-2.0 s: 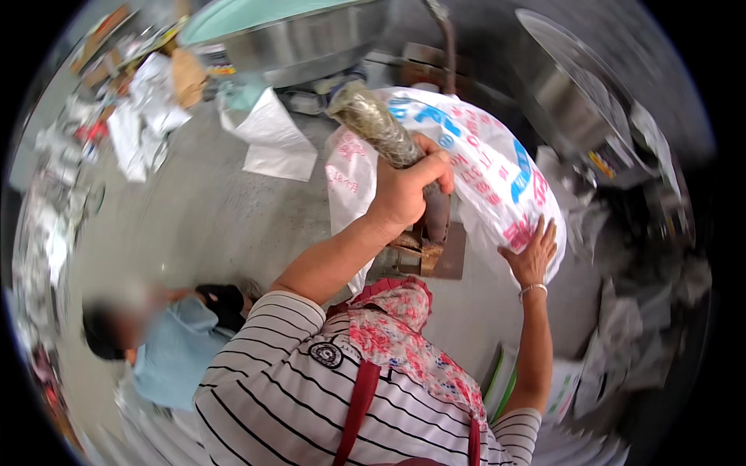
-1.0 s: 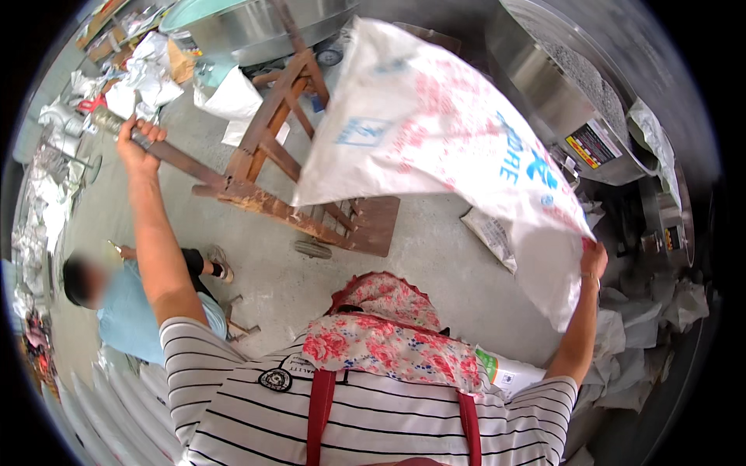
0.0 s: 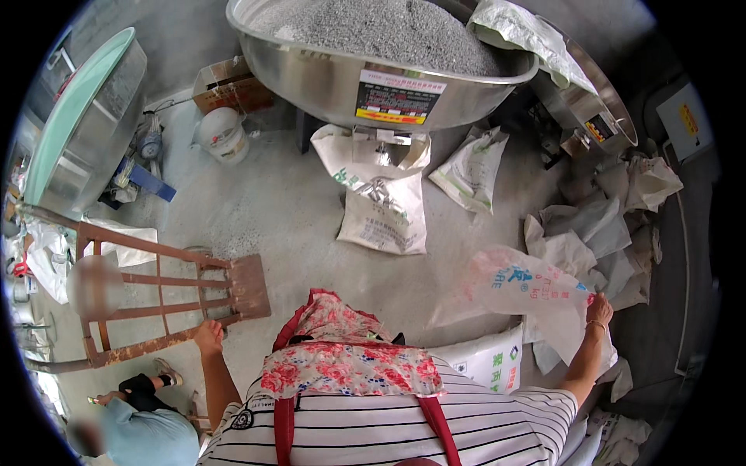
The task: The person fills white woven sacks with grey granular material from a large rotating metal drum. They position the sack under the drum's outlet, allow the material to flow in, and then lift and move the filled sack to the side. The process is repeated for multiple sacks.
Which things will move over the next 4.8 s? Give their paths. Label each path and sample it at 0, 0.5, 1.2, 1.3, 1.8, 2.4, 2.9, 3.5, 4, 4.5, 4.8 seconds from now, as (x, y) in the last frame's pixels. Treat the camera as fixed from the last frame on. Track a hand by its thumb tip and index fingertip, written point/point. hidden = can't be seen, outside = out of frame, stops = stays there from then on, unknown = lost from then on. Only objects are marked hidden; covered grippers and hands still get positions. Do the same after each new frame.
white sack with pink and blue print: (530, 297) (463, 199) stops
white sack with green and black print: (379, 198) (379, 198) (381, 208) (382, 208) (389, 213) (392, 213) (378, 212) (372, 210) (370, 207) (383, 186) (371, 184)
left hand: (205, 322)/(207, 320) (285, 251)/(286, 251) (341, 366)/(346, 368) (340, 367)/(344, 370) (375, 204)/(370, 204) (362, 206)/(362, 207) (350, 218)/(351, 217) (341, 208)/(343, 209) (352, 204)/(352, 203) (369, 165)/(368, 164) (361, 167)/(360, 168)
right hand: (596, 296)/(597, 300) (499, 234)/(502, 222) (408, 176)/(409, 170) (409, 184)/(408, 180) (423, 187)/(412, 187) (408, 190)/(396, 192) (395, 190)/(392, 192) (388, 187)/(387, 187) (393, 186)/(394, 185) (400, 152)/(395, 150) (382, 143)/(378, 142)

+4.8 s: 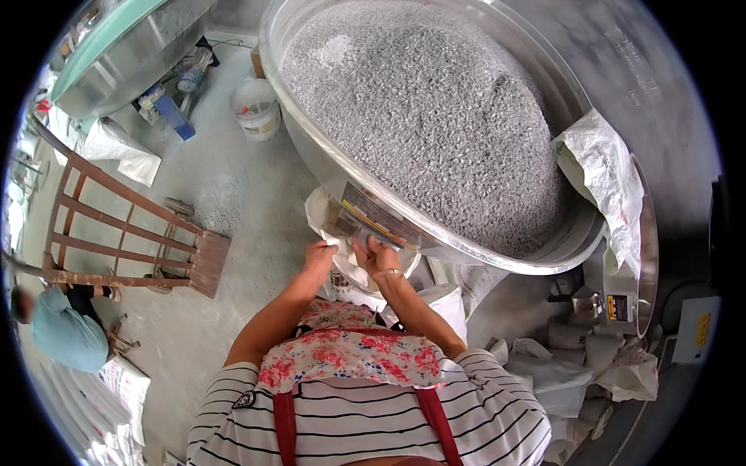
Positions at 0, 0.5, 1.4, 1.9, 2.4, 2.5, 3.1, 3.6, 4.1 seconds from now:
white sack with green and black print: (350, 256) (344, 268) (344, 264) (364, 266) (365, 268) (368, 269) (359, 273) (361, 269) (355, 272)
left hand: (337, 247)/(337, 245) (343, 235)/(342, 233) (332, 242)/(332, 238) (335, 236)/(336, 240) (328, 230)/(328, 234) (328, 228)/(329, 231) (326, 235)/(326, 242) (322, 237)/(326, 244) (313, 246)/(316, 250)
right hand: (372, 235)/(370, 230) (377, 242)/(374, 254) (361, 285)/(368, 271) (406, 276)/(405, 275) (404, 281)/(404, 279) (407, 281)/(406, 280) (401, 280)/(399, 278) (405, 271)/(409, 263) (409, 267)/(412, 267)

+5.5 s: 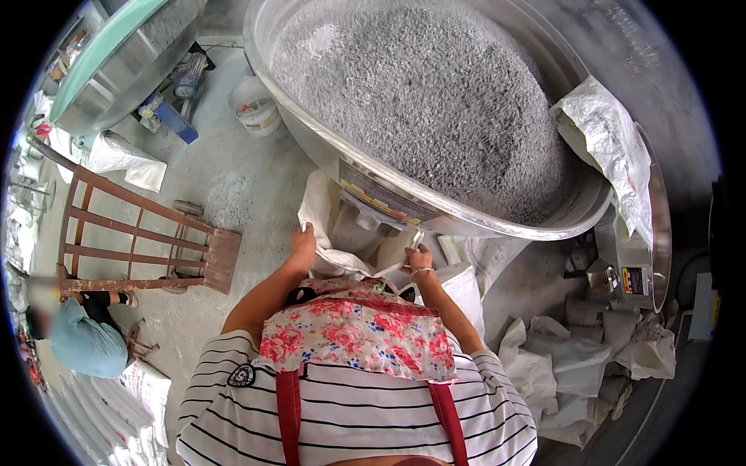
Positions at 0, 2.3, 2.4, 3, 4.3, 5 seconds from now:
white sack with green and black print: (356, 250) (358, 255) (358, 255) (359, 257) (364, 263) (373, 263)
left hand: (309, 223)/(309, 228) (324, 244)/(322, 249) (324, 244)/(322, 248) (324, 244)/(322, 248) (319, 248)/(318, 251) (335, 257)/(332, 260)
right hand: (407, 249)/(412, 243) (405, 245)/(411, 248) (407, 245)/(413, 247) (414, 248)/(415, 249) stops

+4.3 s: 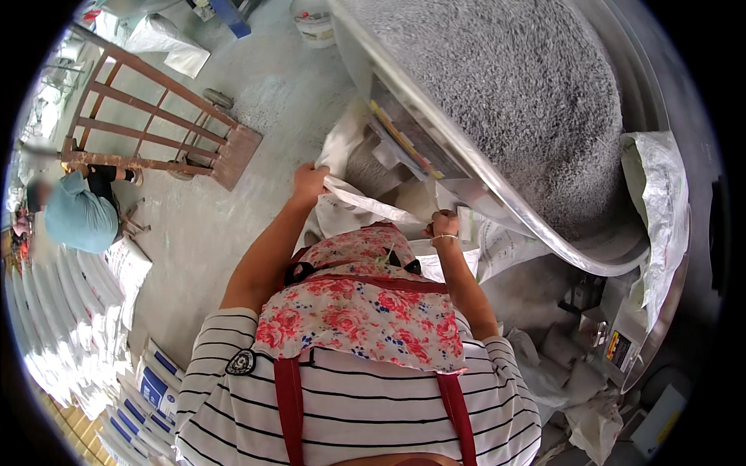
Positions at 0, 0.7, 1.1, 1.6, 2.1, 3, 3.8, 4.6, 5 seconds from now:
white sack with green and black print: (371, 200) (380, 205) (381, 198) (369, 188) (357, 172) (356, 183) (368, 172) (344, 163) (339, 165)
left hand: (328, 168)/(327, 171) (343, 183)/(339, 186) (347, 133)/(325, 126) (341, 130)/(343, 127) (319, 129)/(320, 125) (325, 179)/(316, 179) (331, 158)/(336, 164) (320, 171)/(328, 178) (322, 174)/(328, 180)
right hand: (436, 215)/(436, 212) (430, 213)/(435, 208) (437, 213)/(442, 210) (439, 211)/(442, 210) (431, 207)/(435, 206) (428, 202)/(430, 202) (435, 213)/(440, 209) (449, 120)/(432, 122) (502, 76)/(491, 68)

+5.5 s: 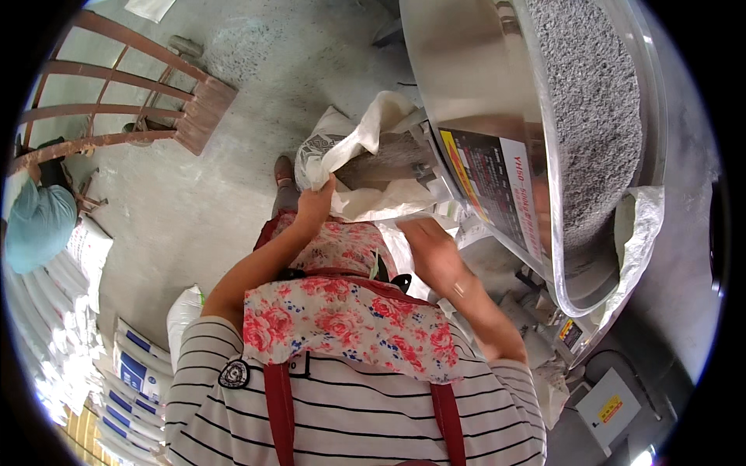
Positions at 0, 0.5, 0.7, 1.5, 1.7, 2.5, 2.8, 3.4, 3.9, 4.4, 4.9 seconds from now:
white sack with green and black print: (356, 163) (326, 148) (324, 145) (342, 161) (340, 162) (351, 160) (362, 152) (336, 158) (353, 155) (357, 168) (377, 170)
metal sliding gate plate: (438, 177) (438, 177) (438, 177) (438, 177) (438, 177) (425, 163) (425, 173) hidden hidden (420, 154) (428, 164)
left hand: (332, 180)/(331, 184) (343, 197)/(343, 205) (337, 190)/(337, 197) (317, 169)/(321, 181) (319, 171)/(322, 182) (329, 165)/(328, 177) (336, 165)/(332, 172) (323, 161)/(326, 169) (333, 165)/(331, 168) (327, 176)/(321, 184) (360, 143)/(344, 122)
right hand: (419, 243)/(406, 230) (360, 192)/(358, 186) (359, 191)/(357, 186) (360, 158)/(367, 142) (356, 141)/(362, 125) (408, 185)/(407, 182) (403, 195)/(403, 189) (377, 165)/(383, 152) (389, 172)/(389, 162) (397, 173)/(396, 165) (437, 210)/(443, 216)

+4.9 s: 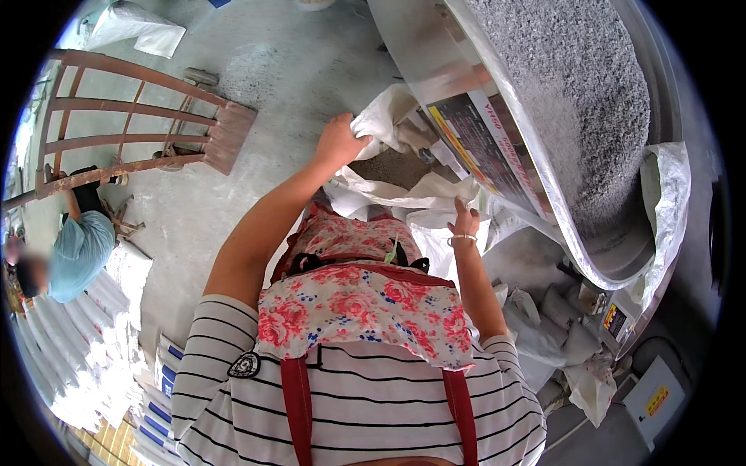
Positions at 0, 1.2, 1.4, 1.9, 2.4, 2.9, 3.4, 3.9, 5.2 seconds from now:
white sack with green and black print: (390, 163) (392, 169) (377, 161) (361, 175) (367, 163) (383, 157) (401, 163) (395, 156) (367, 163)
metal sliding gate plate: (443, 154) hidden hidden hidden (426, 165) (473, 236) (639, 323) (583, 146) hidden
left hand: (367, 137)/(350, 120) (356, 124)/(353, 126) (343, 121)/(341, 123) (350, 90)/(350, 87) (366, 85)/(372, 83) (374, 97)/(377, 94) (380, 106)/(365, 90) (375, 152)/(374, 149) (378, 157)/(380, 157)
right hand: (457, 198)/(465, 205) (450, 196)/(450, 189) (429, 163)/(434, 155) (417, 183)/(419, 167) (438, 170)/(437, 158) (498, 284)/(497, 265) (629, 372)/(630, 366) (591, 159)/(594, 160) (519, 84)/(519, 82)

